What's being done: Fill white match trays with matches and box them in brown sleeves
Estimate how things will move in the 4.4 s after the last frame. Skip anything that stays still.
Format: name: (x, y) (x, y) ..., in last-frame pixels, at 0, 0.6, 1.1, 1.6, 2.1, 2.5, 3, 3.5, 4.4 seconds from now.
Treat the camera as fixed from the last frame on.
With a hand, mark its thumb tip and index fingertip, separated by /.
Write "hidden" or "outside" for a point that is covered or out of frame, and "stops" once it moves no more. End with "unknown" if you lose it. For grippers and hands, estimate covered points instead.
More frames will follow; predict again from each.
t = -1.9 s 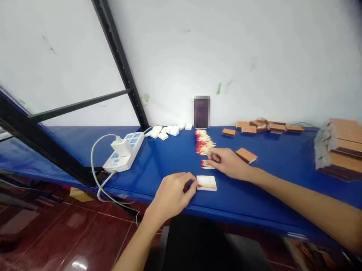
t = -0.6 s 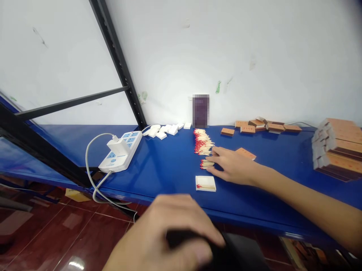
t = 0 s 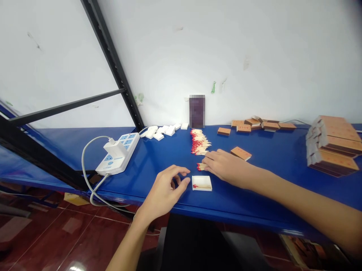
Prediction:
white match tray: (202, 183) (202, 183) (202, 183) (202, 183) (201, 184) (202, 183) (197, 177) (199, 179) (201, 182)
small bunch of red-tipped matches: (204, 166) (204, 165) (206, 167) (207, 163) (202, 180) (201, 183) (197, 177) (199, 179) (200, 182)
left hand: (190, 178)/(193, 175) (188, 176)/(191, 176) (188, 176)/(191, 176) (189, 176)/(192, 176) (200, 189)/(199, 180) (201, 188)/(198, 182) (196, 184)/(192, 170) (197, 186)/(198, 177) (199, 190)/(198, 178)
right hand: (206, 166)/(208, 169) (210, 166)/(202, 164) (209, 165)/(206, 167) (206, 165)/(204, 167) (202, 183)/(201, 186) (205, 167)/(209, 170) (204, 169)/(209, 173) (201, 174)/(205, 177) (207, 158)/(203, 158)

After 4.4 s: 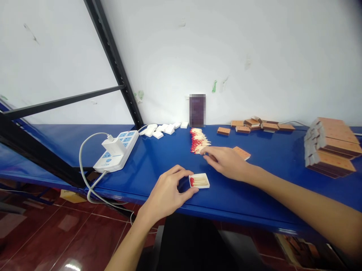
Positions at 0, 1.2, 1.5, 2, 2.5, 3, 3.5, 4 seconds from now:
right hand: (206, 157)/(202, 157) (212, 151)/(211, 154) (208, 153)/(209, 156) (206, 153)/(206, 155) (207, 154)/(201, 152) (206, 154)/(206, 159) (206, 156)/(204, 158) (204, 161)/(202, 164)

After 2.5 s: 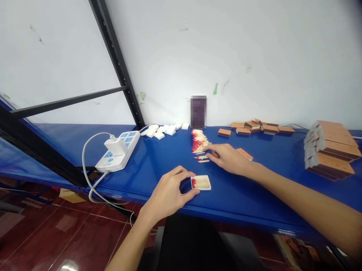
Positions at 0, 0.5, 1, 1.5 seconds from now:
right hand: (208, 154)/(202, 153) (207, 155)/(207, 159) (207, 157)/(205, 159) (205, 162)/(203, 164)

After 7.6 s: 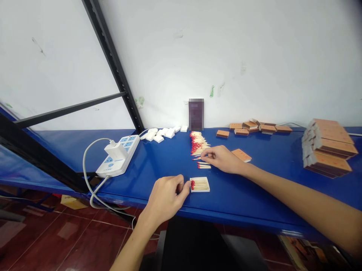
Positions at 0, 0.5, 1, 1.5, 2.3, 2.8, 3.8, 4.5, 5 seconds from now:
left hand: (188, 181)/(178, 194) (189, 179)/(183, 193) (189, 180)/(185, 192) (189, 180)/(186, 192) (189, 180)/(186, 191) (190, 180)/(187, 191) stops

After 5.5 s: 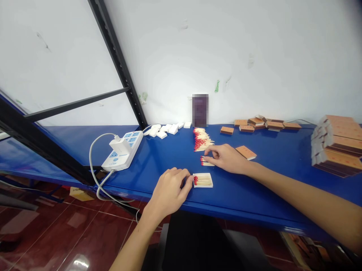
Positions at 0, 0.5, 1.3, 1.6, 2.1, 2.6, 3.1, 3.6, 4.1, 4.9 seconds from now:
left hand: (192, 176)/(191, 184) (192, 176)/(191, 184) (192, 176)/(191, 184) (192, 177)/(192, 184) (192, 176)/(191, 184) (191, 176)/(193, 173) (192, 178)/(193, 171) unknown
right hand: (204, 158)/(207, 158) (204, 159)/(207, 159) (204, 159)/(207, 159) (204, 157)/(207, 158) (204, 157)/(207, 158) (206, 161)/(207, 164) (208, 162)/(209, 167) (210, 162)/(211, 165) (211, 162)/(209, 163) (210, 162)/(209, 164)

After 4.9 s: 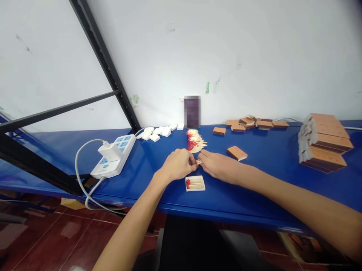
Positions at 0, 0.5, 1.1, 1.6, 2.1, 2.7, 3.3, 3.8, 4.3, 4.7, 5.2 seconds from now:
small bunch of red-tipped matches: (199, 162) (200, 164) (197, 171) (191, 186) (192, 186) (195, 187) stops
left hand: (196, 165)/(196, 170) (187, 179)/(188, 184) (192, 187)/(185, 189) (193, 193)/(189, 188) (193, 196)/(191, 182) (195, 196)/(196, 186) (196, 197)/(194, 191) (195, 197)/(194, 184) (197, 198)/(194, 187) (198, 198)/(194, 188) (197, 197)/(194, 184)
right hand: (203, 164)/(202, 166) (199, 168)/(205, 172) (196, 174)/(202, 178) (194, 186)/(193, 188) (196, 185)/(195, 187) (195, 181)/(195, 182) (197, 189)/(193, 183) (197, 185)/(195, 183) (197, 188)/(196, 185) (197, 183)/(195, 181) (198, 156)/(193, 154)

